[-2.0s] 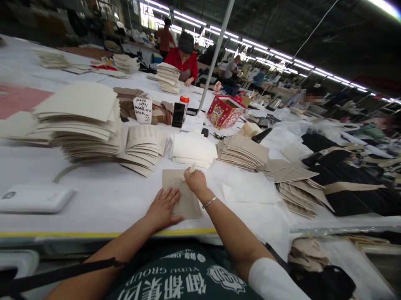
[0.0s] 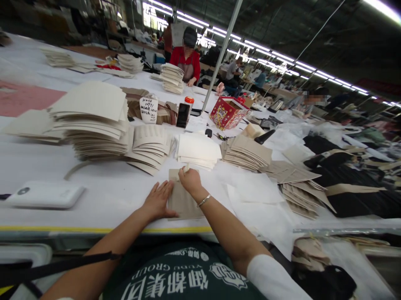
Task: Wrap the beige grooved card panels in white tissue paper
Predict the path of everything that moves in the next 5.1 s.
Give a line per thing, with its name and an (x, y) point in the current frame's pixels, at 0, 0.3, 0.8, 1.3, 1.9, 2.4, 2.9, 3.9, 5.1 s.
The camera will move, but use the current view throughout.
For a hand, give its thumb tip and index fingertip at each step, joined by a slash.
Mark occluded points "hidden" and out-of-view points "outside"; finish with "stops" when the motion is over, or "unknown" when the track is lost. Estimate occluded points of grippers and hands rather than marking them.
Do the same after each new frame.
beige grooved card panel: (185, 195) (186, 192) (185, 198) (189, 194) (188, 193) (184, 208) (282, 131) (260, 151) (260, 151)
flat white creasing stick: (186, 168) (186, 191) (190, 179) (191, 202) (212, 195) (227, 191) stops
cream grooved card panel: (150, 136) (150, 136) (150, 136) (150, 136) (150, 136) (150, 136) (150, 136) hidden (193, 193)
left hand: (176, 217)/(173, 184) (172, 218)/(174, 185) (170, 218)/(173, 184) (170, 220)/(172, 184) (189, 215)/(184, 204) (154, 185)/(154, 190) (162, 189)/(159, 192) unknown
right hand: (182, 172)/(182, 176) (180, 194)/(181, 199) (182, 185)/(180, 196) (183, 207)/(180, 211) (206, 198)/(213, 185) (197, 224)/(195, 219) (278, 145)/(274, 141) (207, 188)/(202, 184) (194, 160)/(193, 150)

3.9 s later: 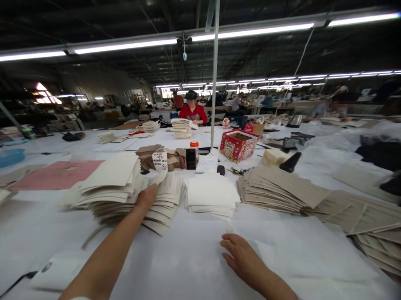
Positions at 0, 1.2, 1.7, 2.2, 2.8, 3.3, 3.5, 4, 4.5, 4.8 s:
cream grooved card panel: hidden (203, 267) (177, 276) stops
beige cover sheet with white underside: (211, 189) (211, 189) (211, 188) (212, 221) (215, 270) (218, 272) stops
right hand: (228, 253)/(220, 245) (205, 212)/(202, 199) (204, 196)/(204, 199) (206, 244)/(201, 242) outside outside outside outside outside outside

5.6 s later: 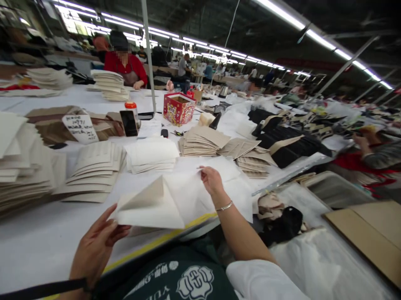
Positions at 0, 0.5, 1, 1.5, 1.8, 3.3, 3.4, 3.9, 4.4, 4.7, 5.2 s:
beige cover sheet with white underside: (150, 208) (155, 219) (148, 208) (148, 230) (156, 227) (147, 207) (147, 206) (150, 203) stops
translucent white backing paper: (185, 190) (223, 188) (232, 188) stops
left hand: (120, 222)/(116, 207) (125, 211)/(122, 198) (129, 217)/(129, 203) (103, 232)/(143, 223) (140, 239)/(145, 229) (142, 219)/(137, 210) (141, 219)/(136, 210) (138, 217)/(132, 211) stops
right hand: (203, 171)/(202, 173) (238, 164)/(237, 162) (169, 229)/(164, 209) (172, 219)/(168, 214) (173, 215)/(167, 215) (169, 210)/(175, 216) (170, 210)/(176, 214) (175, 212)/(178, 215) stops

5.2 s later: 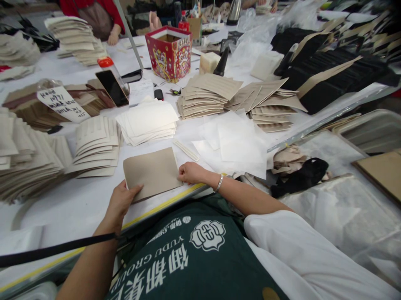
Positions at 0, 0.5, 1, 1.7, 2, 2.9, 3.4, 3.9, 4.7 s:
left hand: (143, 185)/(138, 181) (139, 189)/(135, 182) (134, 192)/(133, 185) (133, 192)/(132, 186) (134, 193)/(132, 186) (128, 208)/(137, 197) (157, 206)/(158, 194) (170, 201)/(171, 190) (177, 193)/(178, 186)

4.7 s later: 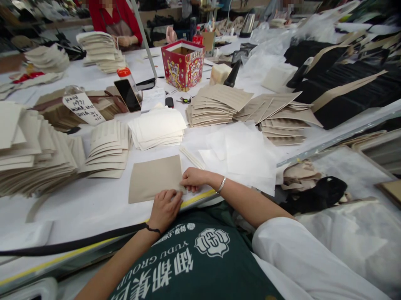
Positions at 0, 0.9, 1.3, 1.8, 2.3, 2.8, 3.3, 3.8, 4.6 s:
left hand: (181, 201)/(182, 194) (184, 193)/(183, 190) (183, 188)/(183, 188) (182, 187)/(181, 187) (182, 188)/(181, 187) (182, 189)/(180, 189) (183, 189)/(182, 181) stops
right hand: (183, 185)/(187, 188) (183, 178)/(183, 178) (184, 168)/(183, 170) (183, 168)/(182, 168) (183, 171)/(186, 172) (178, 173)/(176, 175) (185, 171)/(181, 168) (185, 165)/(181, 163) (184, 165)/(180, 161)

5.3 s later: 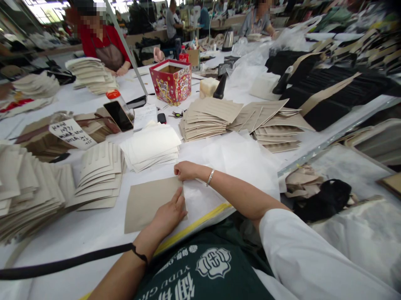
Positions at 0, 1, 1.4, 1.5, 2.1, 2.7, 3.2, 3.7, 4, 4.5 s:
left hand: (183, 213)/(184, 206) (185, 213)/(184, 201) (181, 221)/(181, 211) (182, 223)/(182, 212) (157, 241)/(161, 229) (137, 248)/(138, 235) (155, 233)/(155, 226) (158, 222)/(156, 212) (156, 225)/(149, 218) (159, 220)/(153, 213)
right hand: (183, 178)/(176, 176) (180, 174)/(176, 170) (192, 182)/(187, 178) (192, 188)/(185, 183) (190, 214)/(180, 208) (184, 230)/(173, 226) (164, 225)/(160, 224) (163, 223)/(158, 213) (166, 220)/(168, 211) (164, 215)/(164, 211)

